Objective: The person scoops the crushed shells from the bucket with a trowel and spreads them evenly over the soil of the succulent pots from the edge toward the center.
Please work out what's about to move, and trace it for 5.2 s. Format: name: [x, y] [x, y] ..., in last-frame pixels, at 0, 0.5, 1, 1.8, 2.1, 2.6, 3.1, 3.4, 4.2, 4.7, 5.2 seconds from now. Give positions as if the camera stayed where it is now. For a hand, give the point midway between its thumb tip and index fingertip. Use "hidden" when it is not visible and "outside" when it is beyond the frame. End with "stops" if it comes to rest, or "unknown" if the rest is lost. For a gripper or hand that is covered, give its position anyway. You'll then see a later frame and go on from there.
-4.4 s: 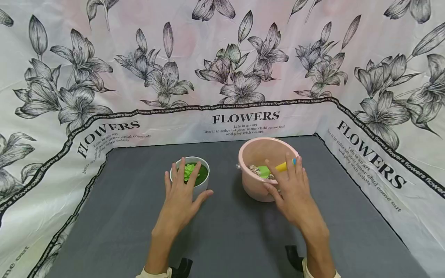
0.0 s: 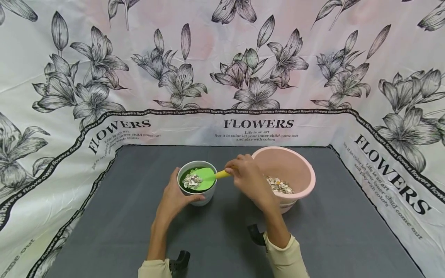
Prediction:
green trowel with yellow handle: [216, 175] [209, 176] [204, 175] [202, 173] [201, 172] [214, 168] [276, 160] [299, 169] [298, 176] [291, 177] [287, 177]
left hand: [194, 180] [195, 179] [194, 182] [190, 183] [190, 185] [193, 186] [200, 177] [228, 172] [267, 174] stops
right hand: [229, 170] [217, 171] [212, 169] [210, 169] [209, 170] [227, 165] [291, 158] [311, 163] [306, 171] [298, 177] [295, 173]

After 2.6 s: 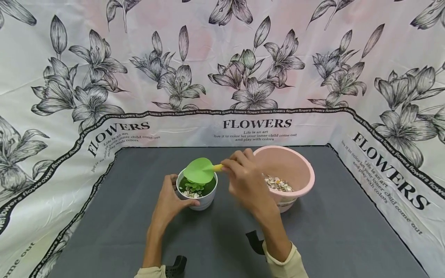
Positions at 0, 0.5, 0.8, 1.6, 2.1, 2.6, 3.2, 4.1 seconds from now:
green trowel with yellow handle: [213, 168] [274, 158] [298, 167] [297, 175] [290, 176] [286, 176] [283, 178] [298, 172]
left hand: [192, 187] [200, 177] [227, 171] [266, 173] [264, 174] [264, 174] [263, 174] [260, 172]
right hand: [226, 164] [290, 156] [310, 161] [305, 169] [297, 175] [294, 172] [298, 169] [318, 164]

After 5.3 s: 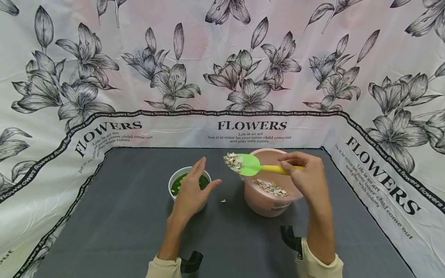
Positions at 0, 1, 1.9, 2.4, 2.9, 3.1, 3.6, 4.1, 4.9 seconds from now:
green trowel with yellow handle: [262, 168] [234, 171] [209, 179] [198, 183] [190, 180] [188, 178] [188, 176] [198, 172] [244, 166]
left hand: [216, 169] [185, 178] [188, 190] [188, 192] [189, 191] [187, 193] [191, 189] [187, 192] [191, 177]
right hand: [282, 159] [253, 163] [221, 169] [209, 177] [201, 179] [200, 179] [200, 176] [208, 170] [261, 162]

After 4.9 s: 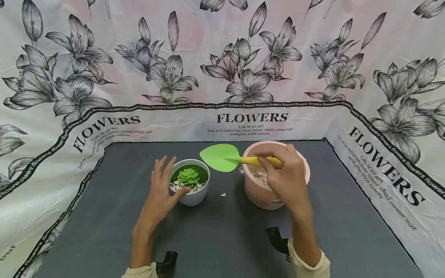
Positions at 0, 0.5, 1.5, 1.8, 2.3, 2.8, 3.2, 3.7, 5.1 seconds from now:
green trowel with yellow handle: [241, 160] [267, 162] [289, 164] [287, 172] [283, 175] [277, 174] [277, 175] [293, 170] [274, 173]
left hand: [188, 171] [213, 167] [258, 173] [257, 174] [257, 174] [258, 174] [258, 175] [258, 174] [229, 172]
right hand: [259, 156] [288, 159] [298, 166] [295, 176] [294, 174] [290, 174] [285, 168] [310, 167] [293, 168]

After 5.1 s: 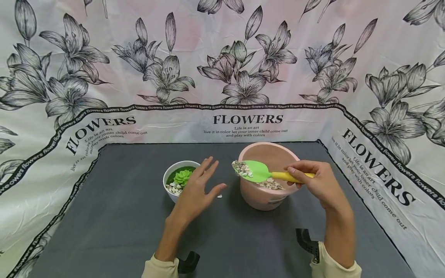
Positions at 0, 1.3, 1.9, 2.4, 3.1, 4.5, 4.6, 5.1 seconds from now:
green trowel with yellow handle: [270, 175] [237, 171] [220, 173] [204, 174] [190, 175] [200, 168] [204, 167] [232, 165]
left hand: [225, 173] [199, 172] [186, 175] [180, 179] [184, 184] [182, 185] [179, 182] [179, 174]
right hand: [289, 169] [255, 165] [233, 166] [213, 168] [195, 168] [208, 169] [215, 168] [249, 167]

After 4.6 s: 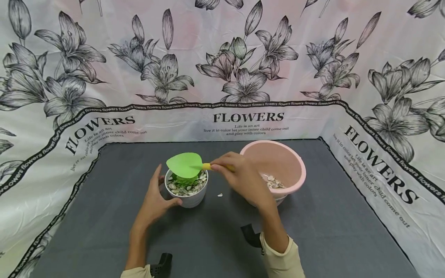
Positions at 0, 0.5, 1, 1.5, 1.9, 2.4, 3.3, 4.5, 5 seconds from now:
green trowel with yellow handle: [203, 166] [231, 164] [271, 162] [287, 163] [283, 167] [279, 171] [271, 174] [289, 168] [283, 164]
left hand: [178, 181] [179, 173] [201, 167] [224, 170] [245, 172] [253, 173] [253, 174] [250, 173] [240, 169]
right hand: [214, 167] [249, 166] [289, 166] [300, 169] [291, 172] [288, 177] [277, 171] [306, 166] [302, 163]

